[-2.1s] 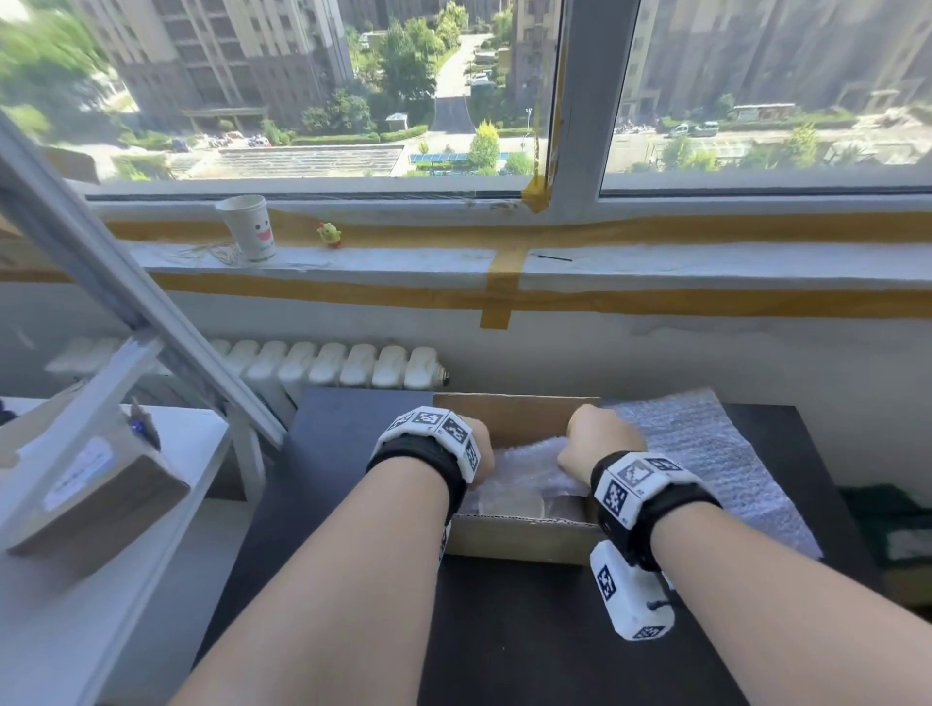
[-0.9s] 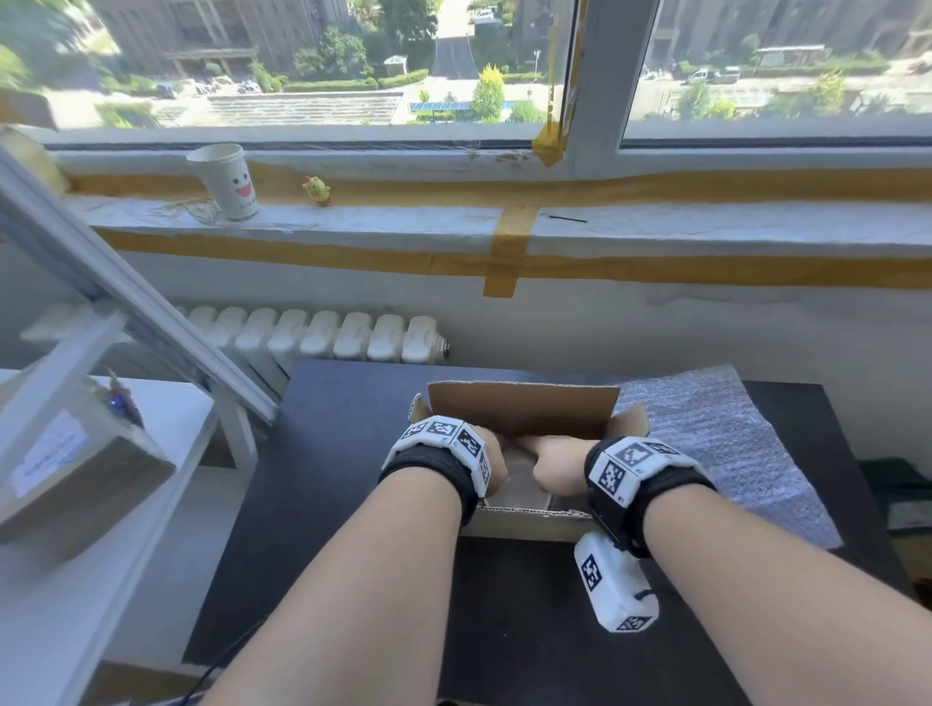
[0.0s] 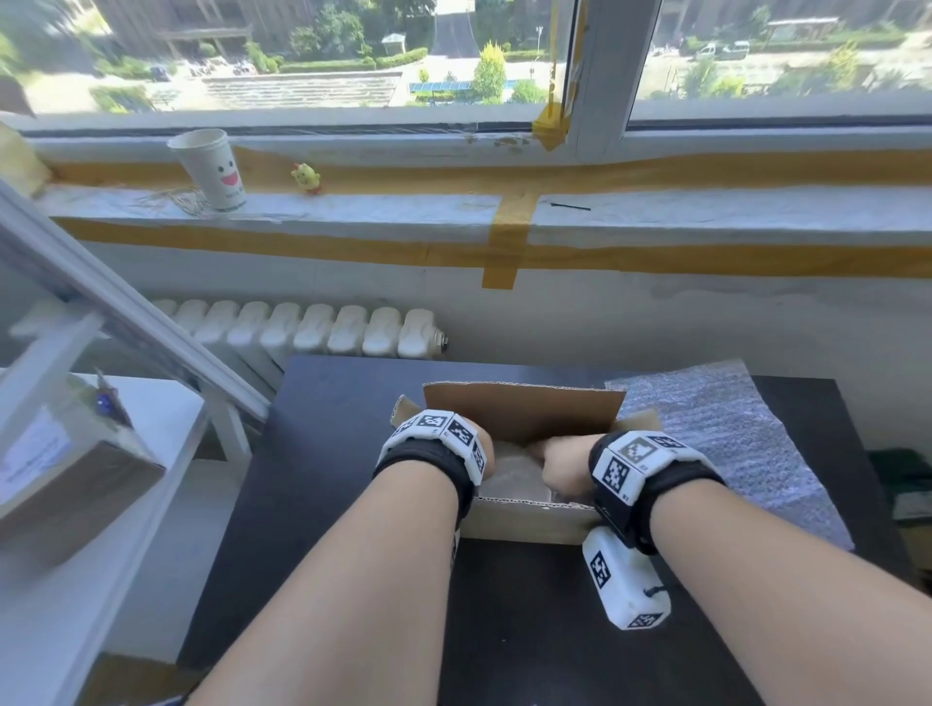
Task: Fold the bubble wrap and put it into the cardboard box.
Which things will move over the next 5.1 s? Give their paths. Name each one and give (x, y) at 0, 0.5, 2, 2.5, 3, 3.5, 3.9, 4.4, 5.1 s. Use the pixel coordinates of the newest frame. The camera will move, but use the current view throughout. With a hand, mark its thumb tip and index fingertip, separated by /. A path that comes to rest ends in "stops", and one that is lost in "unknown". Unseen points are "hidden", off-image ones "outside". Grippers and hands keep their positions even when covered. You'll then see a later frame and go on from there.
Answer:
open cardboard box: (521, 466) (521, 466) (540, 475) (511, 487) (532, 515) (549, 497) (541, 489) (536, 489) (521, 502)
folded bubble wrap: (515, 468) (511, 468) (521, 532) stops
bubble wrap sheet: (731, 444) (731, 444) (731, 444) (731, 444) (731, 444) (731, 444) (731, 444) (746, 495) (713, 409)

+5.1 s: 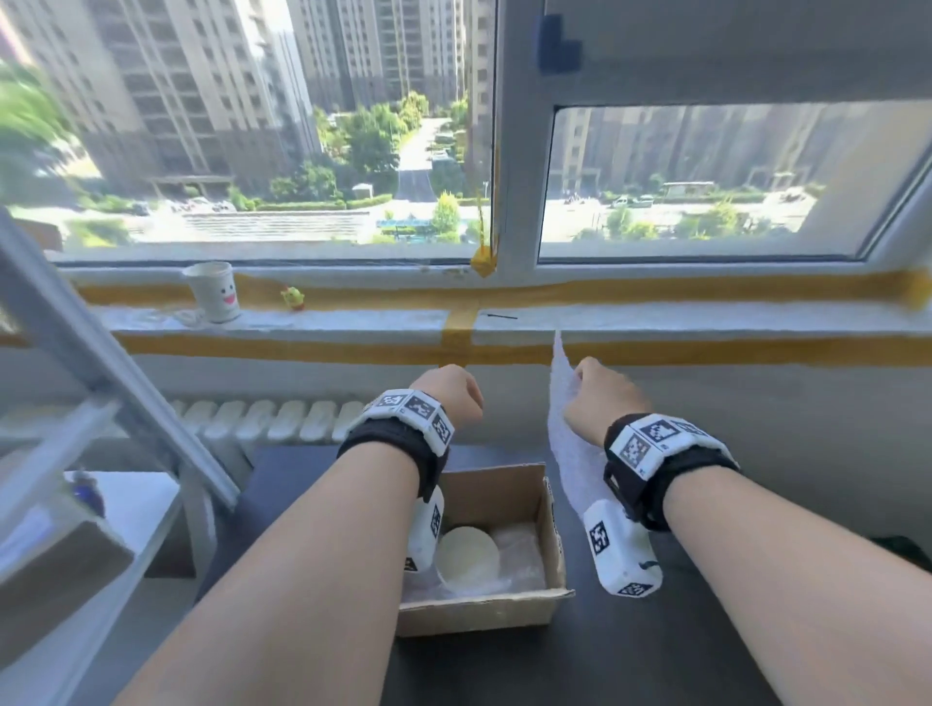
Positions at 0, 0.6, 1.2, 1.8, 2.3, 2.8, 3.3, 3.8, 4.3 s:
bubble wrap sheet: (571, 429) (484, 342) (463, 383) (443, 395) (438, 383) (436, 415) (379, 534) (398, 523) (421, 505)
left hand: (473, 407)/(486, 413) (442, 358)/(444, 383) (423, 375)/(427, 325) (433, 361)/(417, 356) (403, 376)/(407, 365) (383, 375)/(401, 387) (416, 503)/(409, 482) (408, 499)/(408, 491) (414, 517)/(415, 513)
right hand: (580, 402)/(579, 388) (557, 331)/(539, 296) (558, 369)/(585, 282) (540, 357)/(542, 353) (539, 385)/(523, 376) (565, 374)/(545, 395) (533, 485)/(515, 457) (517, 486)/(500, 482) (534, 510)/(517, 518)

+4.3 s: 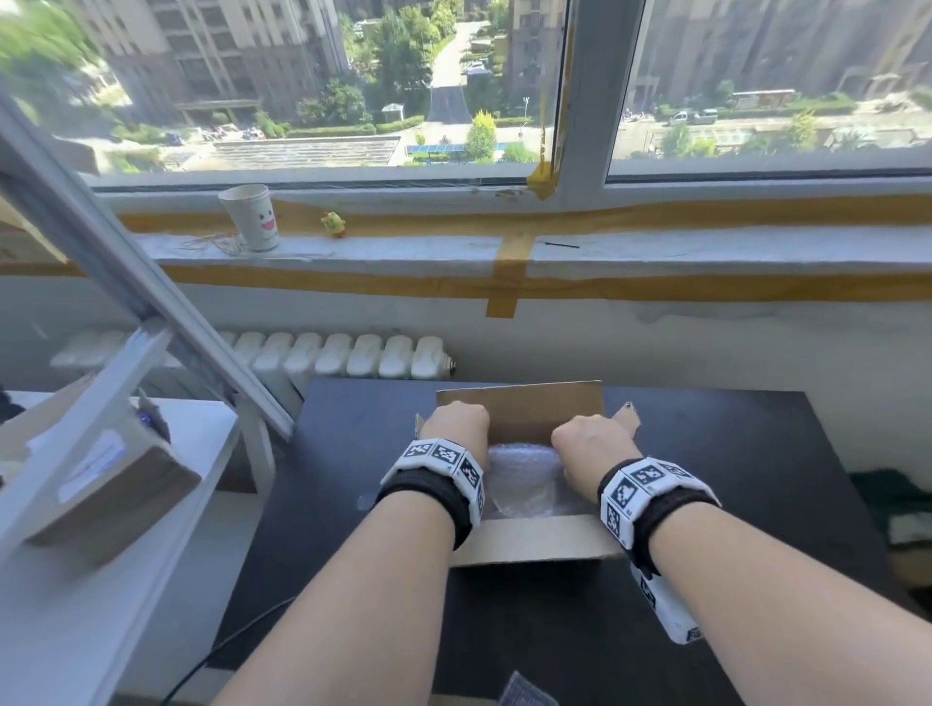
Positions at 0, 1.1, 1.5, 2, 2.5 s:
left hand: (470, 456)/(471, 452) (489, 473)/(506, 459) (497, 486)/(509, 463) (485, 470)/(493, 461) (505, 514)/(496, 497)
right hand: (597, 455)/(576, 461) (588, 443)/(573, 453) (558, 460)/(553, 458) (559, 487)/(549, 464) (550, 482)/(534, 450)

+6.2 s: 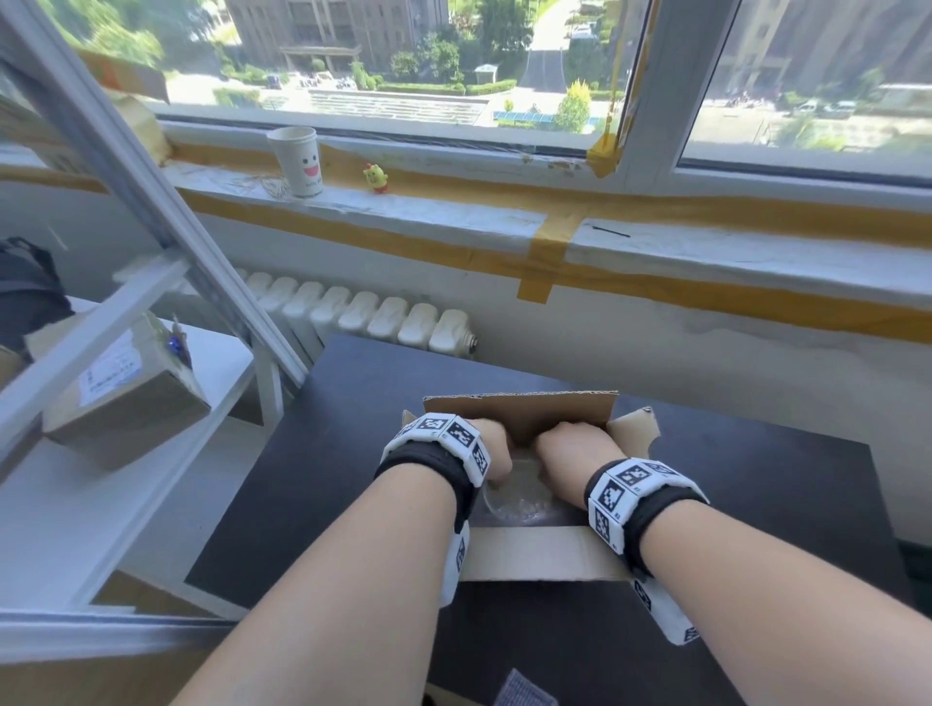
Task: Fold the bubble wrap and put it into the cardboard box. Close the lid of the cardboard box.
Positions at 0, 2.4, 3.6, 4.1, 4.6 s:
left hand: (493, 470)/(493, 461) (426, 431)/(420, 437) (461, 485)/(466, 465) (462, 440)/(463, 428) (459, 443)/(462, 403)
right hand: (550, 462)/(547, 465) (636, 466)/(624, 450) (561, 446)/(609, 497) (601, 483)/(594, 477) (597, 484)/(609, 433)

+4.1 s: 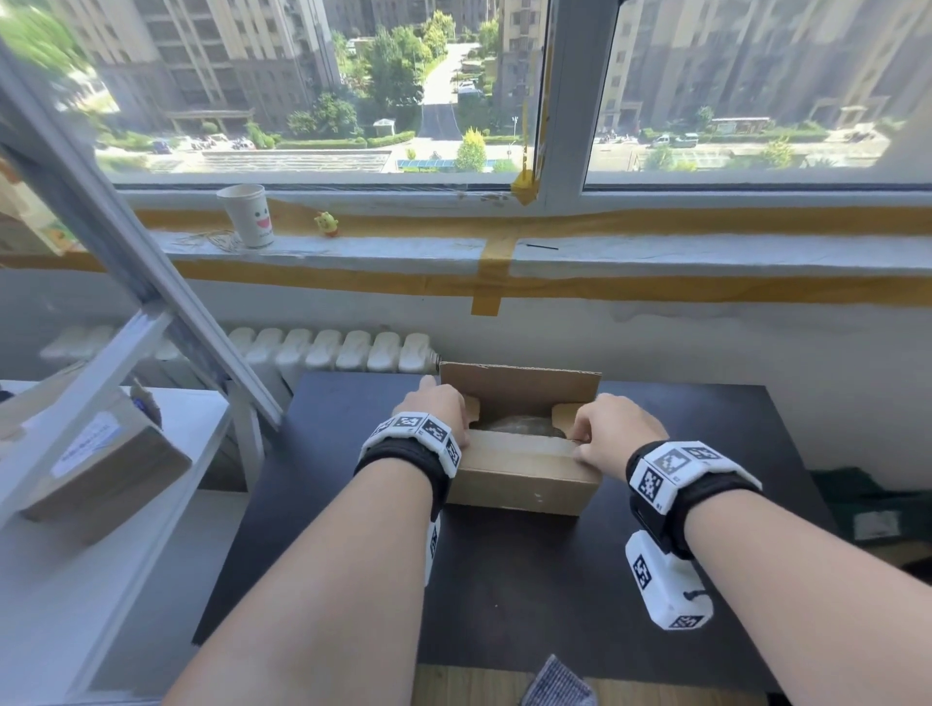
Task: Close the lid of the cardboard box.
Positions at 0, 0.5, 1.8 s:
open cardboard box: (518, 448) (520, 452) (539, 407)
left hand: (455, 435)/(453, 426) (454, 438)/(449, 403) (490, 382)/(466, 391)
right hand: (580, 444)/(573, 441) (577, 446)/(577, 404) (602, 384)/(591, 374)

